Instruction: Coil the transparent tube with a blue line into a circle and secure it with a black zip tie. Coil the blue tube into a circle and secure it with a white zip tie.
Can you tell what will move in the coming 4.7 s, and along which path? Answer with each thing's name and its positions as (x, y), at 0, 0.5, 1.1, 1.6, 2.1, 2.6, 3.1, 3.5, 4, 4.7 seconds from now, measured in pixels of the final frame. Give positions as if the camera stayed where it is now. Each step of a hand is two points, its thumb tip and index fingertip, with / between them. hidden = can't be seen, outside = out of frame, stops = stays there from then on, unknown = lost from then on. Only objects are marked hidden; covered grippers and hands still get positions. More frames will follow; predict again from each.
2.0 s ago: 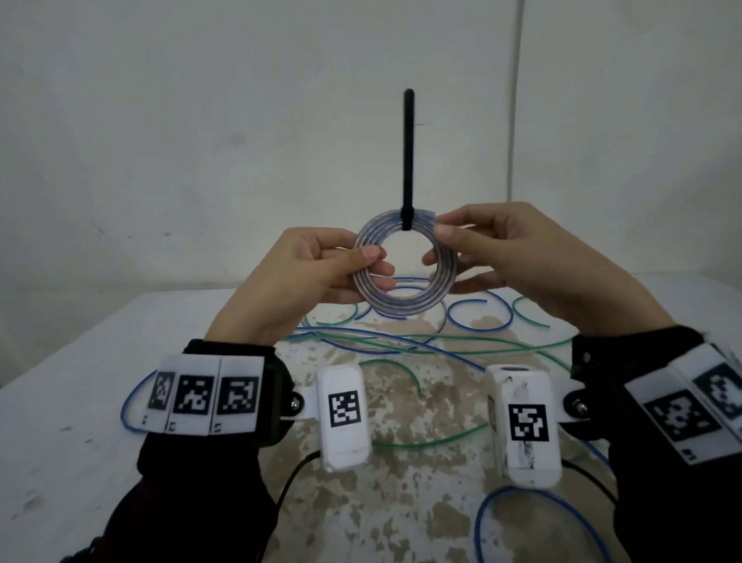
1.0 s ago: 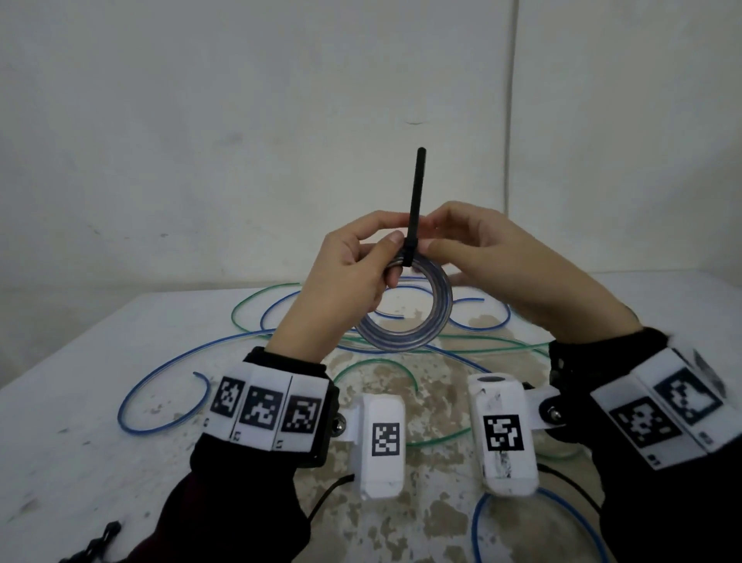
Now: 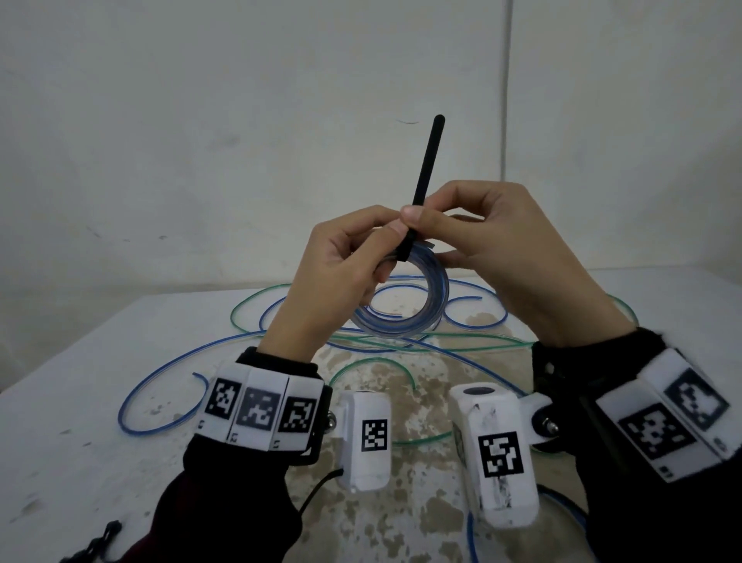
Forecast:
coiled clear-blue tube with black zip tie: (406, 294) (426, 303) (573, 336) outside outside stops
blue tube: (427, 345) (427, 345) (427, 345) (427, 345) (427, 345) (526, 470) (429, 259) (402, 238) (401, 224) (421, 289)
left hand: (399, 223)/(423, 235) (437, 237)/(434, 257) (485, 290)/(500, 304) (514, 356)/(530, 372) (509, 352)/(524, 371) (490, 291)/(498, 316) (404, 222)/(411, 215) (407, 218)/(411, 232) (374, 213)/(374, 211) (415, 257)/(393, 261)
right hand: (400, 210)/(411, 226) (427, 205)/(448, 216) (549, 312)/(541, 334) (702, 356)/outside (581, 411)/(597, 417) (495, 444)/(504, 449) (469, 238)/(445, 233) (440, 201)/(417, 207) (440, 228)/(423, 225) (410, 242)/(413, 263)

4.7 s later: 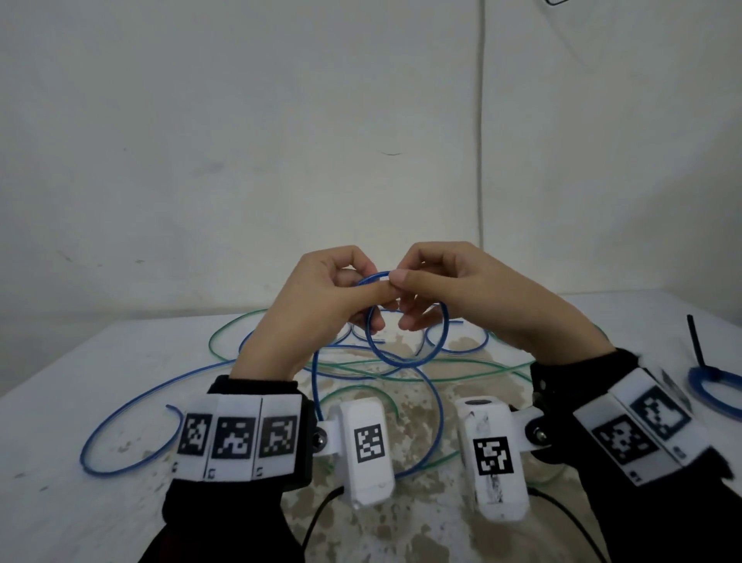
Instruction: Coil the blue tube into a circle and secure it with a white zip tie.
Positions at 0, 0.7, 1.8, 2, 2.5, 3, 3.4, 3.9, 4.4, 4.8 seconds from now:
blue tube: (403, 319) (399, 306) (429, 268) (425, 258) (401, 265) (404, 272) (403, 279) (399, 285) (409, 291) (411, 278)
left hand: (397, 287)/(375, 291) (396, 273)/(387, 296) (380, 240)/(396, 272) (381, 239)/(399, 256) (366, 226)/(367, 261) (380, 227)/(390, 267) (384, 229)/(396, 267) (390, 236)/(395, 277) (397, 239)/(383, 283) (389, 224)/(397, 275)
right hand: (391, 272)/(395, 293) (411, 272)/(388, 267) (433, 233)/(430, 254) (433, 228)/(424, 249) (419, 251)/(402, 263) (418, 248)/(398, 257) (422, 273)/(422, 283) (417, 230)/(394, 269) (413, 236)/(393, 263) (414, 224)/(420, 257)

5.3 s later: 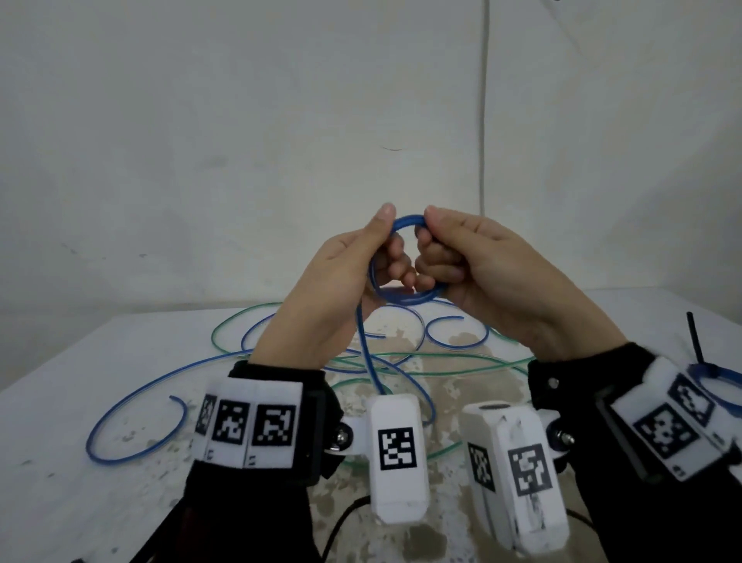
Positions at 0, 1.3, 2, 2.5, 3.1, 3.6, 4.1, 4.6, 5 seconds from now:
blue tube: (409, 260) (421, 252) (414, 267) (413, 282) (409, 281) (411, 298) (412, 281) (420, 273) (416, 272)
left hand: (392, 209)/(393, 258) (391, 223)/(397, 274) (389, 225)/(389, 269) (393, 231)/(397, 279) (392, 233)/(381, 281) (401, 242)/(391, 289) (397, 235)/(386, 283) (400, 231)/(394, 277) (400, 232)/(394, 282)
right hand: (424, 210)/(425, 241) (439, 206)/(434, 237) (427, 212)/(430, 257) (413, 232)/(420, 270) (413, 237)/(412, 270) (408, 250)/(415, 282) (413, 226)/(412, 264) (427, 216)/(425, 258) (424, 215)/(419, 253)

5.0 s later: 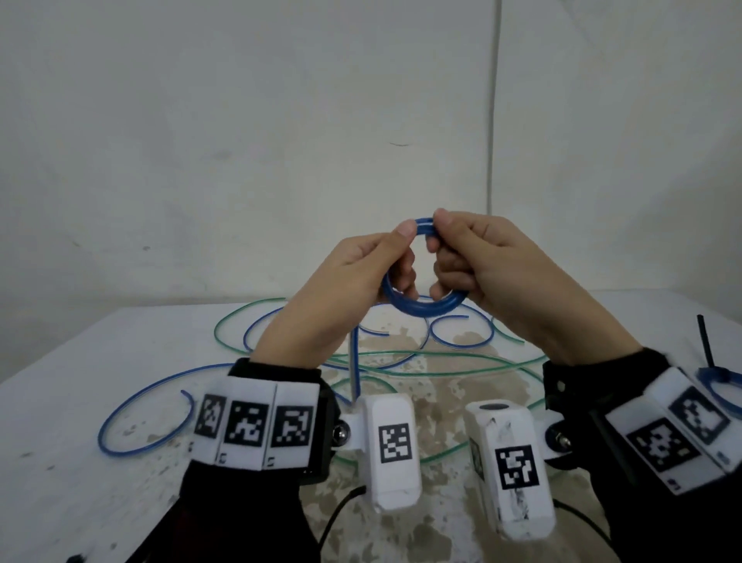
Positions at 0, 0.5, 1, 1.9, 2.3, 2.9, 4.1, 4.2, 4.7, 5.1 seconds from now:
blue tube: (425, 268) (427, 258) (430, 256) (441, 255) (435, 273) (436, 265) (441, 254) (437, 256) (448, 253) (450, 252)
left hand: (410, 227)/(403, 278) (411, 222)/(410, 274) (410, 209)/(412, 259) (409, 211)/(416, 268) (418, 214)/(420, 272) (411, 213)/(418, 268) (417, 203)/(421, 259) (409, 205)/(404, 260) (415, 203)/(402, 266) (414, 205)/(413, 263)
right hand: (435, 210)/(429, 249) (438, 202)/(435, 244) (444, 190)/(441, 236) (460, 190)/(450, 231) (436, 203)/(444, 252) (439, 207)/(442, 250) (456, 191)/(438, 226) (451, 196)/(433, 228) (457, 191)/(456, 236) (462, 187)/(453, 232)

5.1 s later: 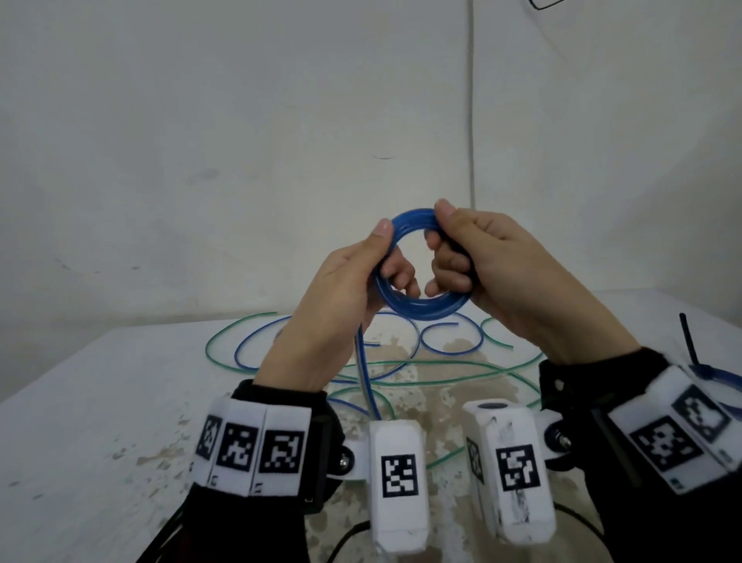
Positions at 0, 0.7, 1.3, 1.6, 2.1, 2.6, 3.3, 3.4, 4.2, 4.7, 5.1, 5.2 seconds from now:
blue tube: (424, 265) (431, 280) (431, 287) (429, 269) (409, 305) (426, 284) (433, 281) (434, 256) (422, 277) (430, 277) (432, 278) (432, 264)
left hand: (388, 221)/(388, 277) (398, 237)/(393, 294) (401, 234)/(402, 291) (394, 223)/(413, 245) (396, 245)/(394, 292) (390, 233)/(393, 285) (404, 222)/(409, 286) (395, 215)/(402, 276) (386, 214)/(390, 276) (392, 218)/(402, 277) (391, 221)/(400, 275) (393, 214)/(411, 270)
right hand: (433, 201)/(426, 245) (429, 206)/(424, 258) (428, 214)/(422, 260) (439, 197)/(425, 242) (409, 237)/(410, 278) (427, 216)/(417, 263) (430, 207)/(437, 259) (446, 191)/(444, 240) (422, 209)/(420, 252) (432, 203)/(431, 250) (429, 203)/(427, 254) (438, 190)/(434, 239)

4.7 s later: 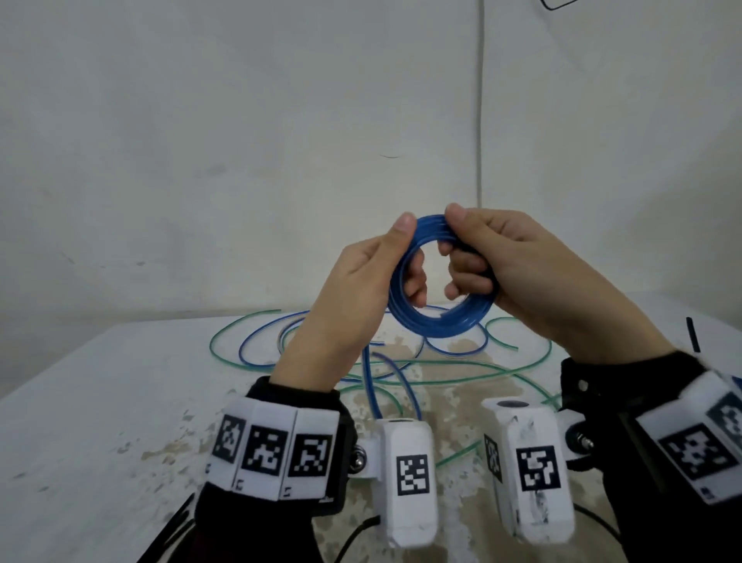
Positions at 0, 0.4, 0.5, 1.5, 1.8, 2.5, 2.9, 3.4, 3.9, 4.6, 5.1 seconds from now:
blue tube: (442, 276) (444, 277) (444, 263) (433, 259) (417, 255) (437, 248) (427, 247) (422, 249) (427, 288) (435, 260) (436, 283)
left hand: (405, 216)/(413, 275) (403, 219)/(412, 273) (406, 212)/(423, 268) (389, 202)/(412, 259) (370, 192)/(393, 258) (396, 208)/(438, 266) (413, 222)/(441, 266) (411, 221)/(437, 278) (423, 257)/(421, 321) (401, 212)/(416, 271) (405, 218)/(441, 263)
right hand: (445, 202)/(443, 249) (442, 202)/(440, 253) (451, 189)/(446, 238) (449, 188)/(445, 236) (442, 190)/(432, 237) (463, 188)/(452, 227) (461, 189)/(444, 226) (453, 192)/(436, 229) (437, 226)/(427, 267) (456, 189)/(441, 238) (440, 207)/(447, 243)

